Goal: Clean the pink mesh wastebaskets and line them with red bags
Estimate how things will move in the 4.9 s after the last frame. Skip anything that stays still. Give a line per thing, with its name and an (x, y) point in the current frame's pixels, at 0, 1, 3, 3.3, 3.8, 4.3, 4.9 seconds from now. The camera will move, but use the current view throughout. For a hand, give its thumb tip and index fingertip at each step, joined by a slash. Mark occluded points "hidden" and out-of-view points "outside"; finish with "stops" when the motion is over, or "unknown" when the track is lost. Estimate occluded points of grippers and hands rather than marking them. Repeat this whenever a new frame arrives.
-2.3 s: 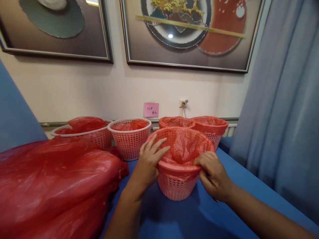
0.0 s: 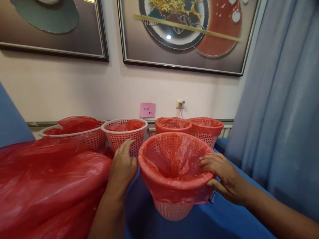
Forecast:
pink mesh wastebasket with fitted red liner: (176, 176) (183, 166) (184, 163) (184, 162) (190, 162) (251, 144) (246, 153)
left hand: (134, 155)/(138, 142) (161, 161)/(166, 153) unknown
right hand: (206, 183)/(200, 171) (204, 154)/(196, 151) (199, 196)/(185, 191) (209, 191)/(199, 179) (219, 157)/(217, 158) (281, 146)/(280, 147) (263, 151)/(261, 148)

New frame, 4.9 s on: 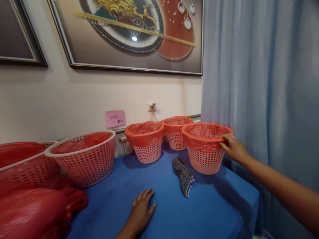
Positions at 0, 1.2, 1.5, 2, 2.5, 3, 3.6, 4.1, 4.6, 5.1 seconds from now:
pink mesh wastebasket with fitted red liner: (207, 147) (184, 154) stops
pale pink mesh wastebasket: (86, 159) (86, 159) (86, 159) (86, 159) (86, 159) (86, 165) (93, 164) (139, 171) (165, 163) (173, 161)
crumpled red plastic bag: (86, 144) (86, 144) (86, 144) (86, 144) (86, 144) (86, 144) (93, 159) (138, 170) (166, 161) (170, 157)
left hand: (154, 204)/(154, 193) (161, 218)/(160, 202) (162, 218)/(160, 201) (161, 218)/(160, 201) (151, 202)/(151, 195) (98, 159)/(97, 153) (103, 172)/(105, 175) (140, 207)/(139, 216) (164, 216)/(160, 195) (166, 166)/(158, 141)
right hand: (220, 142)/(219, 140) (155, 204)/(153, 204) (155, 206)/(152, 206) (155, 208)/(151, 207) (156, 207)/(154, 202) (155, 210)/(152, 210) (155, 209)/(150, 209) (178, 171)/(176, 161) (184, 178)/(187, 166) (181, 175)/(185, 168)

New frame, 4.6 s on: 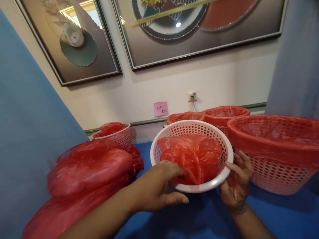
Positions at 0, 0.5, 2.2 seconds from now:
pale pink mesh wastebasket: (192, 157) (201, 156) (205, 157)
crumpled red plastic bag: (190, 157) (200, 150) (185, 150)
left hand: (189, 202)/(188, 182) (198, 157)/(193, 129) (165, 145)/(168, 133)

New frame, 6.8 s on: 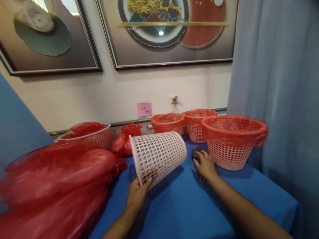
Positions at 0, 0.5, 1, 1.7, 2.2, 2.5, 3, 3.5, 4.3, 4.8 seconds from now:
pale pink mesh wastebasket: (159, 157) (158, 164) (163, 161) (167, 158) (160, 160) (160, 159) (162, 156) (163, 156) stops
dark gray cleaning cloth: (197, 159) (197, 155) (166, 164) (163, 171) (178, 158) (183, 160) (165, 167) (166, 168) (164, 169) (167, 164)
left hand: (155, 177)/(153, 172) (159, 191)/(155, 173) (157, 177)/(159, 168) (166, 186)/(167, 175) (162, 184)/(165, 177) (160, 182)/(164, 178) (163, 185)/(166, 180) unknown
right hand: (196, 160)/(197, 154) (197, 155)/(200, 146) (171, 181)/(163, 175) (168, 189)/(158, 187) (177, 169)/(177, 155) (184, 163)/(181, 154) (174, 180)/(166, 172) (172, 188)/(163, 177) (171, 186)/(163, 177) (176, 179)/(168, 168)

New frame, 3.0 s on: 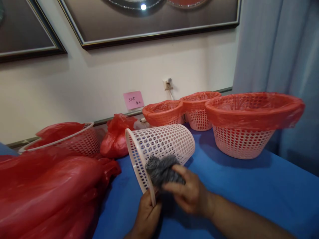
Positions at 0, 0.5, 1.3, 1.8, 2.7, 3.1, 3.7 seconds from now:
dark gray cleaning cloth: (163, 173) (166, 175) (162, 176) (166, 169) (190, 156) (165, 173) (193, 150)
right hand: (178, 189)/(166, 181) (177, 201)/(162, 193) (175, 197)/(161, 190) (180, 187)/(168, 175) (192, 159)/(188, 147) (179, 198)/(164, 189) (186, 153)/(197, 137)

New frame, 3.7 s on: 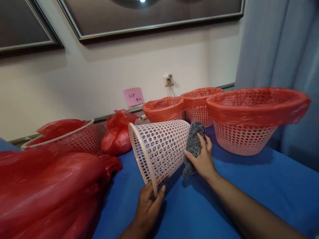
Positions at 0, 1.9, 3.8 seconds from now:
pale pink mesh wastebasket: (159, 153) (153, 161) hidden
dark gray cleaning cloth: (193, 146) (191, 145) (160, 194)
left hand: (165, 186)/(168, 174) (150, 194)/(154, 177) unknown
right hand: (187, 149)/(198, 134) (190, 153)/(189, 138) (168, 214)/(158, 206)

